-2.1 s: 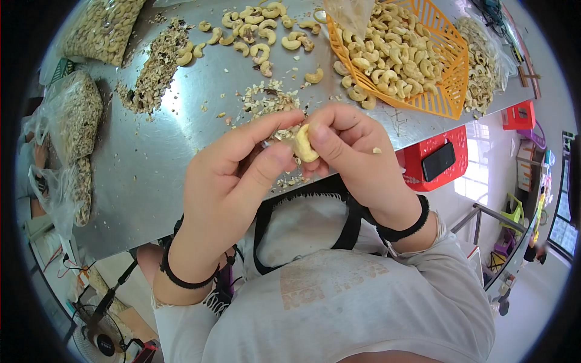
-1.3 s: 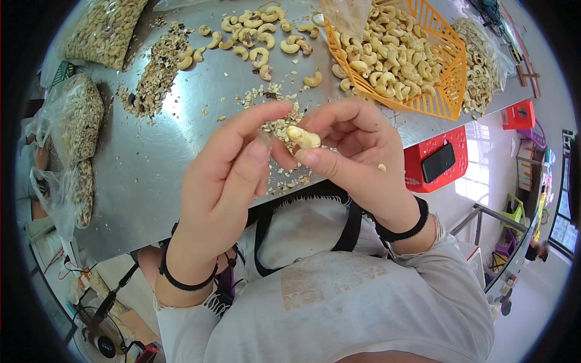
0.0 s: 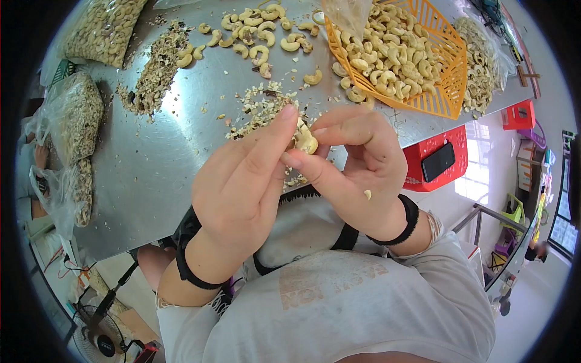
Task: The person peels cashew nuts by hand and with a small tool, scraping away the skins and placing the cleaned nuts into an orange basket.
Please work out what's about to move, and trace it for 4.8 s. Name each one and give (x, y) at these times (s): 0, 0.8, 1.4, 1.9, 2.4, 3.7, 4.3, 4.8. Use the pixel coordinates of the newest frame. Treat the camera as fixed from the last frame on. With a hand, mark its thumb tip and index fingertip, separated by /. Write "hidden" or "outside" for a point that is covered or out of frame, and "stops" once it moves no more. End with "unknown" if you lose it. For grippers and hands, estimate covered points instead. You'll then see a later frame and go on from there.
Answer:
small wooden-handled peeling knife: hidden (280, 151) (275, 138) (274, 148) (277, 154) (288, 160) (279, 145) (275, 145)
pale cashew nut: (307, 141) (306, 132) (301, 132) (305, 136) (313, 148) (317, 159) (315, 149) (317, 124)
left hand: (278, 152)/(291, 109) (288, 158)/(291, 109) (271, 149)/(278, 109) (276, 153)/(283, 104) (285, 165)/(292, 113) (285, 168)/(302, 127) (282, 161)/(293, 120) (280, 157)/(283, 107)
right hand: (293, 161)/(325, 142) (303, 156)/(326, 139) (299, 159)/(321, 141) (322, 132)/(313, 109) (329, 123)/(308, 117) (329, 133)/(312, 128) (332, 129)/(314, 122) (336, 121)/(324, 101)

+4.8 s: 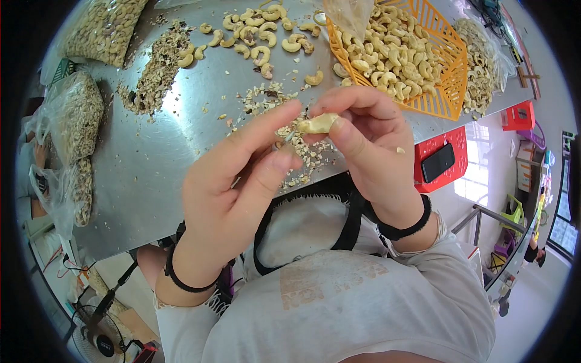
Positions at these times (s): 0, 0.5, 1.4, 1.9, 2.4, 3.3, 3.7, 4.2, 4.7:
small wooden-handled peeling knife: (277, 145) (278, 143) (251, 146) (285, 150) (277, 145) (282, 148) (220, 155) (181, 153) (234, 44)
pale cashew nut: (319, 124) (314, 125) (296, 145) (306, 136) (308, 133) (310, 135) (404, 57) hidden hidden
left hand: (282, 158)/(286, 108) (283, 155)/(284, 106) (279, 148)/(283, 127) (287, 162)/(291, 113) (279, 155)/(289, 108) (282, 158)/(295, 114) (214, 117)/(241, 94) (179, 104)/(190, 87) (259, 57)/(264, 35)
right hand: (338, 121)/(326, 102) (312, 153)/(329, 127) (304, 161)/(300, 134) (307, 157)/(314, 129) (309, 159)/(316, 130) (316, 156)/(317, 127) (415, 68)/(408, 52) (411, 77)/(421, 62) (449, 85)/(446, 77)

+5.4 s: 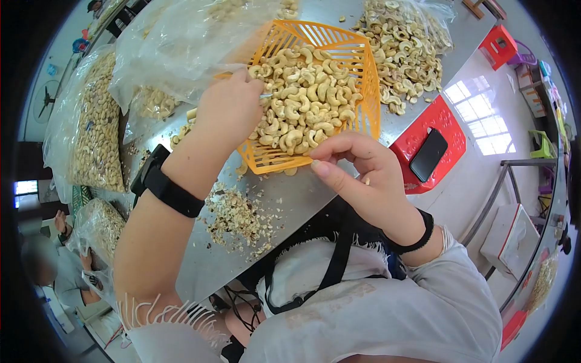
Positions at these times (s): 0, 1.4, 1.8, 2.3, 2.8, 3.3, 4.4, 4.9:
small wooden-handled peeling knife: (263, 95) (210, 232) (216, 231) (222, 235) (222, 233) (223, 232) (225, 233) (210, 202)
pale cashew nut: hidden (234, 212) (236, 214) (234, 218) (235, 222) (232, 223) (230, 234) (271, 159)
left hand: (257, 105)/(255, 91) (227, 226)/(224, 214) (219, 237)/(217, 223) (224, 239)/(219, 207) (229, 236)/(221, 214) (221, 237)/(220, 212) (226, 236)/(220, 213) (205, 228)/(204, 207)
right hand: (321, 168)/(319, 156) (238, 212)/(231, 203) (242, 207)/(230, 203) (238, 211)/(226, 208) (238, 216)/(224, 212) (238, 216)/(222, 215) (232, 228)/(227, 217) (267, 160)/(266, 147)

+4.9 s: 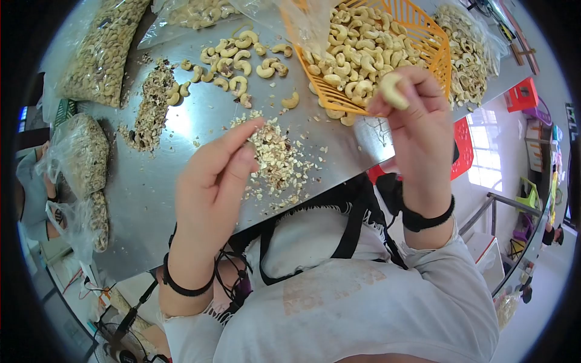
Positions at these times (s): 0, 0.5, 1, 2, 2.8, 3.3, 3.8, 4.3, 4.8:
small wooden-handled peeling knife: (257, 124) (238, 101) (244, 148) hidden (273, 184) (275, 177) (269, 179) (276, 193) (271, 187)
cashew nut with reddish-brown skin: (245, 100) (245, 98) (271, 156) (287, 157) (291, 161) (290, 165) (291, 155) (292, 179) (287, 169)
left hand: (249, 154)/(256, 126) (251, 103)/(240, 89) (265, 155)/(256, 132) (271, 171)/(284, 142) (273, 194)/(277, 142) (269, 187)/(284, 152) (267, 188)/(279, 148) (274, 203)/(291, 169) (268, 196)/(278, 153)
right hand: (394, 89)/(386, 78) (365, 112)/(379, 85) (278, 179)/(275, 140) (287, 177)/(286, 146) (294, 182)/(292, 147) (285, 184)/(287, 153) (293, 170)/(292, 140) (287, 194)/(292, 166) (289, 186)/(286, 157)

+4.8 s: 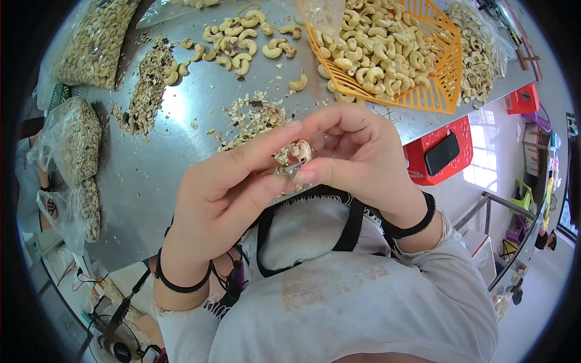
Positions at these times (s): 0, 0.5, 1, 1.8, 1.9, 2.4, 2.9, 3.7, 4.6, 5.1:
small wooden-handled peeling knife: (281, 172) (283, 167) (285, 162) (280, 159) (280, 159) hidden hidden hidden hidden (268, 145)
cashew nut with reddish-brown skin: (302, 152) (301, 157) (306, 148) (306, 139) (306, 142) (301, 138) (299, 131) (304, 129) (305, 145) (297, 142)
left hand: (276, 181)/(290, 134) (275, 174)/(299, 140) (281, 169)/(302, 132) (282, 173)/(292, 127) (282, 173)/(292, 128) (273, 170)/(277, 128) (274, 155)/(285, 117) (270, 166)/(283, 128) (279, 160)/(298, 124) (267, 159)/(271, 114)
right hand: (302, 171)/(299, 139) (294, 177)/(300, 147) (296, 171)/(304, 138) (297, 164)/(305, 127) (296, 166)/(304, 129) (298, 165)/(300, 128) (299, 153)/(291, 116) (315, 122)/(298, 106) (299, 165)/(293, 135) (302, 154)/(289, 133)

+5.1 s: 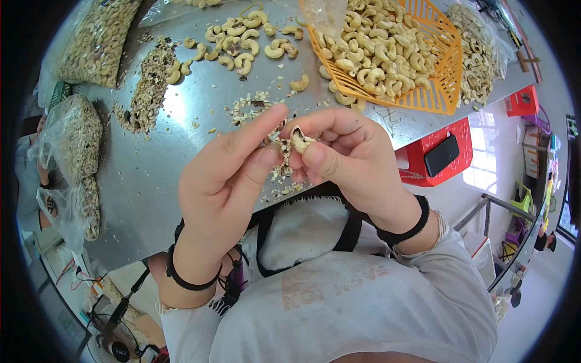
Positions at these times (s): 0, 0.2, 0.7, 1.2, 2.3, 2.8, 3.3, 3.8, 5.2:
small wooden-handled peeling knife: (271, 143) (276, 149) (271, 150) (267, 151) (272, 160) (274, 161) (269, 157) (282, 164) hidden
cashew nut with reddish-brown skin: (300, 141) (301, 141) (300, 150) (299, 143) (302, 148) (304, 147) (301, 148) (305, 143) (299, 156)
left hand: (269, 157)/(274, 113) (278, 160)/(286, 114) (269, 159)/(295, 126) (267, 161)/(277, 123) (277, 172)/(284, 129) (280, 172)/(285, 128) (270, 171)/(277, 129) (286, 180)/(291, 130) (278, 176)/(296, 132)
right hand: (305, 152)/(291, 132) (301, 153)/(291, 132) (288, 168)/(291, 148) (295, 161)/(301, 132) (298, 169)/(309, 144) (299, 168)/(311, 144) (304, 166)/(310, 140) (326, 141)/(308, 137) (297, 175)/(304, 164)

